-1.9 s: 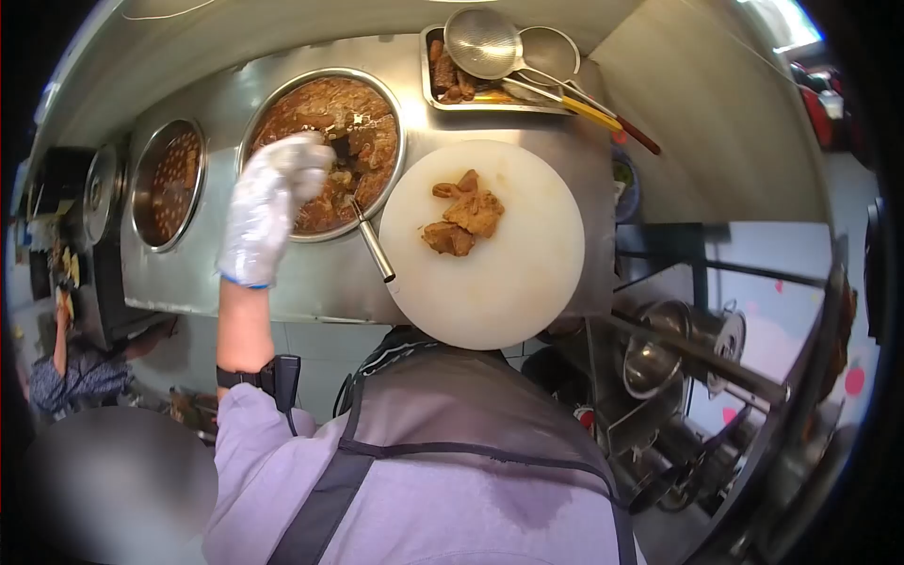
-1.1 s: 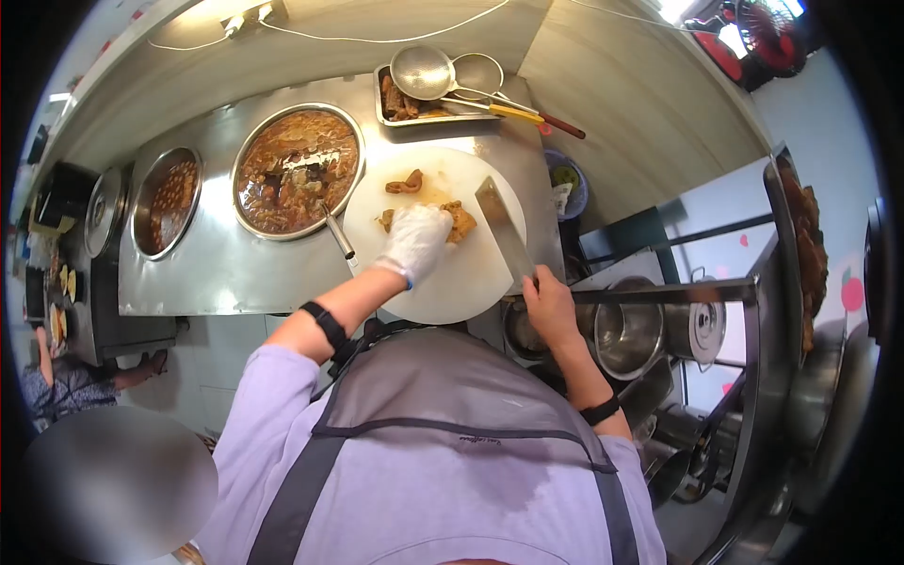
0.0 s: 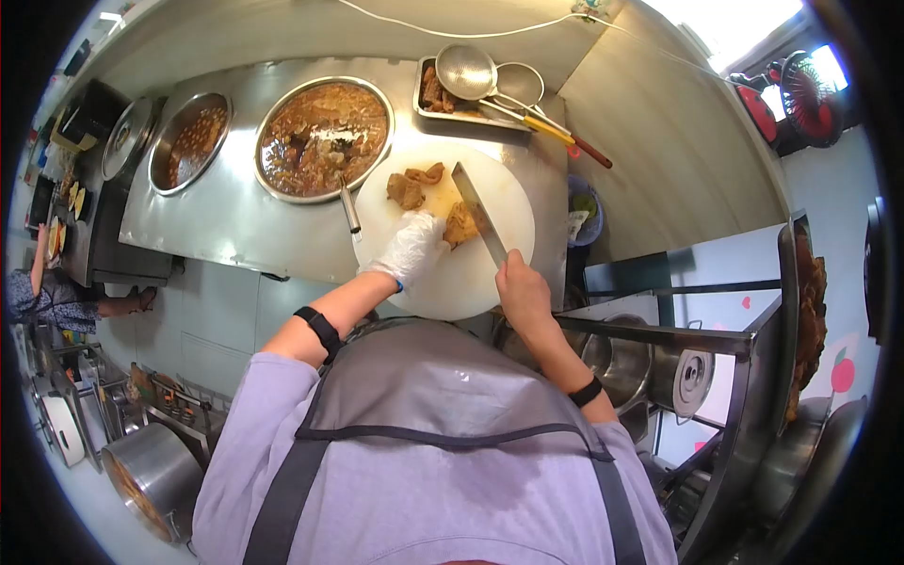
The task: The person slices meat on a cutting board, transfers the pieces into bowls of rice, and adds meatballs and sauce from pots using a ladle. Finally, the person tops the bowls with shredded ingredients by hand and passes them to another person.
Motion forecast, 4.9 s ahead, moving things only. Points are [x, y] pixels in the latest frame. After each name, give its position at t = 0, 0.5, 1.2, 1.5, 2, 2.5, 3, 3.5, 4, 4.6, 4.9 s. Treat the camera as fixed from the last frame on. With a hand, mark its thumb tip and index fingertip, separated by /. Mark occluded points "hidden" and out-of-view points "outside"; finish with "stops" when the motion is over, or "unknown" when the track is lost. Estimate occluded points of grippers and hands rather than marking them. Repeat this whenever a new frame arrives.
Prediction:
steel cleaver: [479, 215] [475, 221] [462, 223] [466, 220] [459, 231] [448, 236] [454, 241] [450, 231] [450, 247] [497, 216] [486, 214]
left hand: [445, 243]/[435, 238] [434, 243]/[430, 238] [424, 251]/[419, 243] [425, 254]/[419, 244] [425, 256]/[418, 247] [429, 268]/[421, 261] [428, 258]/[423, 253] [417, 264]/[409, 263] [425, 265]/[414, 255] [429, 255]/[428, 248] [414, 228]/[416, 226]
right hand: [502, 268]/[509, 269] [496, 272]/[504, 273] [485, 276]/[494, 274] [491, 273]/[499, 273] [483, 282]/[491, 280] [479, 286]/[489, 287] [483, 285]/[490, 287] [475, 286]/[485, 286] [477, 289]/[486, 290] [491, 276]/[501, 277] [481, 273]/[489, 277]

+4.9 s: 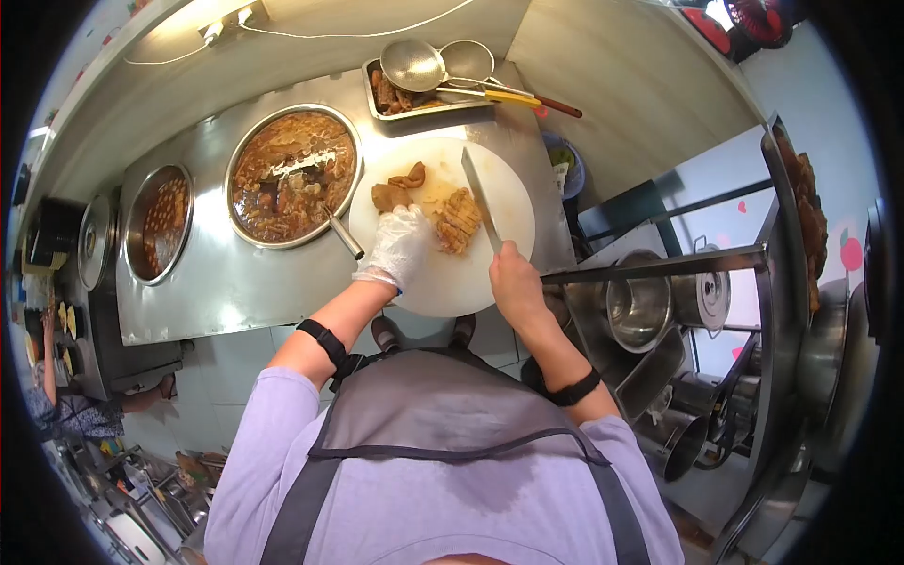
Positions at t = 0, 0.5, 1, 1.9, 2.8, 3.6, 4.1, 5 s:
steel cleaver: [482, 201] [473, 208] [462, 212] [483, 211] [463, 219] [454, 227] [477, 208] [491, 208]
left hand: [415, 235]/[416, 232] [414, 240]/[418, 233] [433, 260]/[433, 254] [461, 258]/[456, 251] [435, 263]/[433, 255] [430, 251]/[429, 240] [442, 243]/[439, 238] [436, 229]/[437, 217]
right hand: [495, 259]/[504, 260] [489, 265]/[497, 265] [485, 269]/[492, 268] [503, 264]/[511, 263] [489, 267]/[497, 265] [486, 279]/[492, 276] [501, 263]/[507, 261] [509, 268]/[516, 266]

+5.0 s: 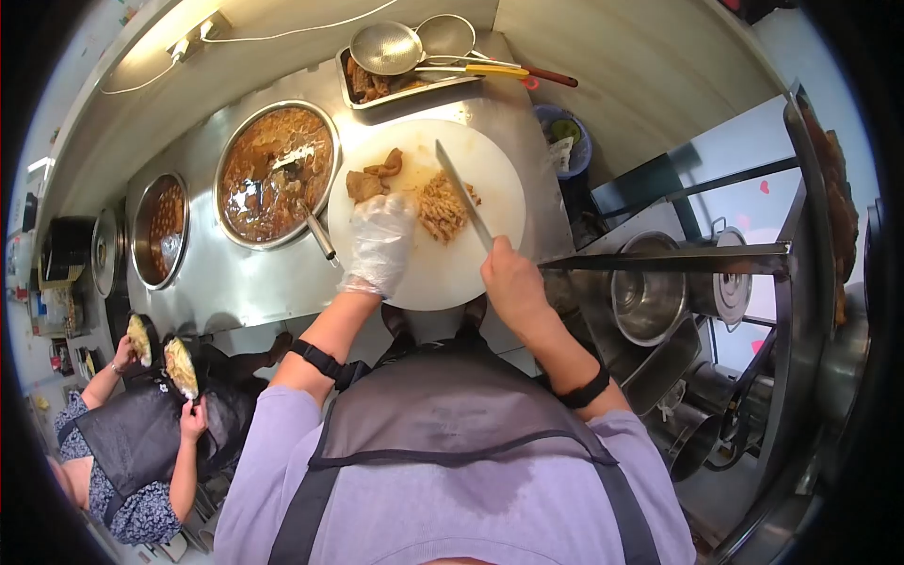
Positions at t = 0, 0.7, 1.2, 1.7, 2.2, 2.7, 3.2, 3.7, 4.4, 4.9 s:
steel cleaver: [465, 196] [457, 207] [473, 198] [525, 220] [460, 231] [314, 291] [289, 301] [425, 249] [523, 205] [510, 204]
large golden piece of braised meat: [444, 206] [444, 206] [444, 205] [467, 203] [393, 227] [317, 254] [250, 282] [255, 283] [263, 285] [263, 285]
small curved strip of braised meat: [386, 165] [386, 165] [386, 165] [386, 165] [386, 165] [386, 165] [386, 165] [386, 165] [448, 171] [459, 178]
left hand: [406, 224]/[407, 210] [423, 239]/[422, 228] [434, 242]/[424, 239] [475, 219]/[462, 173] [454, 199]/[435, 162] [284, 267]/[262, 241] [259, 274]/[247, 253] [277, 250]/[257, 220] [445, 176]/[439, 170] [441, 190]/[438, 191]
right hand: [487, 262]/[496, 260] [488, 262]/[496, 261] [500, 256]/[510, 252] [530, 265]/[531, 275] [456, 256]/[464, 269] [326, 314]/[336, 319] [310, 332]/[318, 337] [442, 307]/[446, 314] [542, 254]/[545, 262] [533, 246]/[542, 250]

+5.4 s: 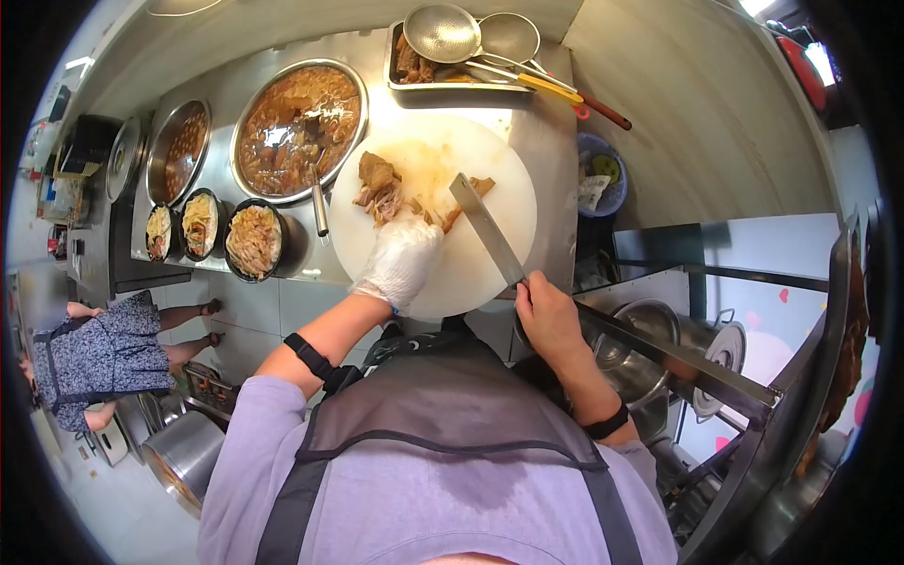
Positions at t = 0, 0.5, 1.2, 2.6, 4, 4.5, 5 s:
steel cleaver: [489, 230] [526, 235] [499, 202] [456, 227] [491, 267] [470, 250] [463, 229]
small curved strip of braised meat: [463, 205] [473, 195] [431, 200] [427, 213] [427, 213] [427, 192] [425, 204]
left hand: [432, 246]/[425, 243] [454, 221]/[450, 218] [436, 221]/[438, 225] [406, 251]/[397, 241] [412, 242]/[407, 240] [420, 221]/[409, 224] [399, 211]/[396, 209]
right hand: [520, 288]/[531, 290] [535, 284]/[538, 290] [523, 259]/[529, 267] [501, 267]/[512, 266] [527, 308]/[535, 309] [504, 297]/[507, 301] [505, 280]/[515, 279]

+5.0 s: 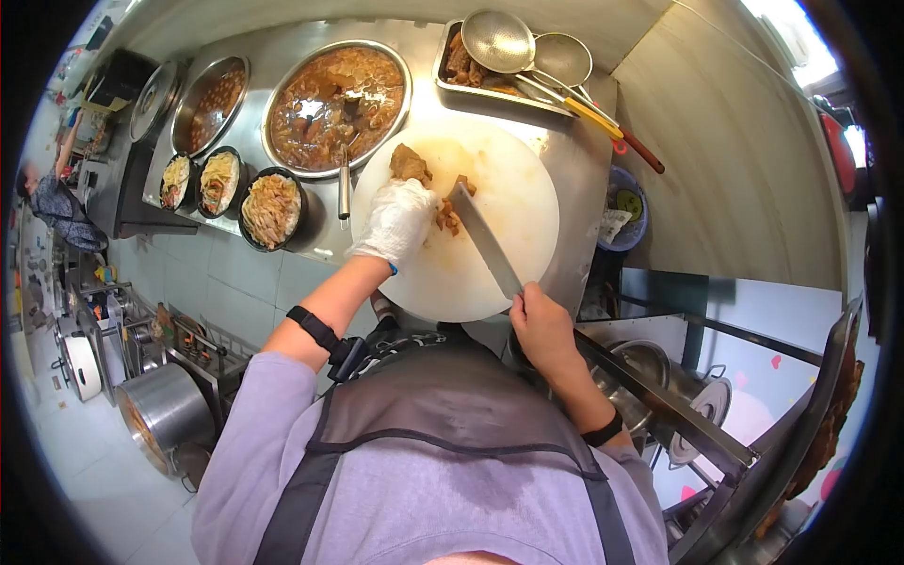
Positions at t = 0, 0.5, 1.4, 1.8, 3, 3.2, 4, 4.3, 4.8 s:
steel cleaver: [486, 240] [516, 234] [397, 197] [274, 216] [490, 242] stops
left hand: [425, 210]/[423, 208] [448, 221]/[446, 196] [375, 202]/[342, 151] [251, 210]/[233, 185] [297, 128]/[307, 109] [387, 90]/[395, 84] [464, 76]/[463, 73] [446, 71]/[446, 65] [281, 210]/[284, 204]
right hand: [517, 298]/[527, 299] [526, 290]/[535, 296] [392, 267]/[400, 276] [274, 259]/[283, 265] [493, 292]/[509, 289] [489, 289]/[512, 273] [496, 295]/[520, 271] [500, 295]/[520, 268] [507, 301]/[523, 273]

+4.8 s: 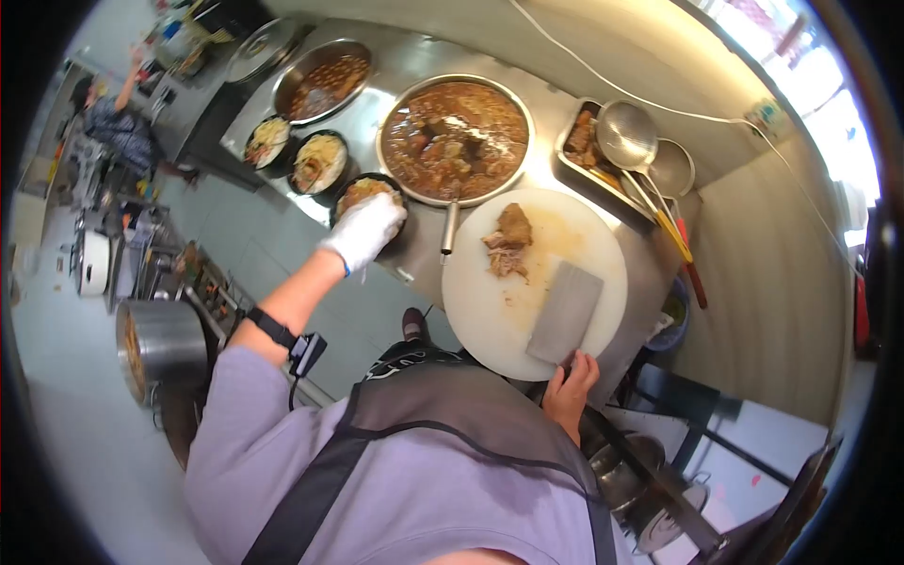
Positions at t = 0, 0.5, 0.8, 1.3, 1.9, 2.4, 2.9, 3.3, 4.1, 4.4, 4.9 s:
red-handled mesh strainer: [671, 169] [671, 169] [671, 169] [670, 168] [720, 148] [335, 71] [317, 80] [323, 79] [331, 71] [329, 75] [311, 83]
left hand: [391, 224]/[395, 219] [393, 228]/[395, 227] [376, 198]/[380, 191] [296, 219]/[303, 210] [236, 211]/[245, 201] [189, 109]/[198, 103] [211, 94]/[220, 92] [262, 77]/[268, 73] [324, 74]/[330, 73] [301, 100]/[314, 99] [382, 191]/[394, 194]
right hand: [562, 372]/[583, 353] [569, 373]/[595, 350] [671, 283]/[683, 274] [685, 237]/[683, 245] [718, 237]/[722, 237] [377, 92]/[389, 90] [331, 85]/[338, 83] [345, 88]/[353, 91] [348, 86]/[353, 94] [359, 80]/[365, 88] [345, 79]/[347, 85]

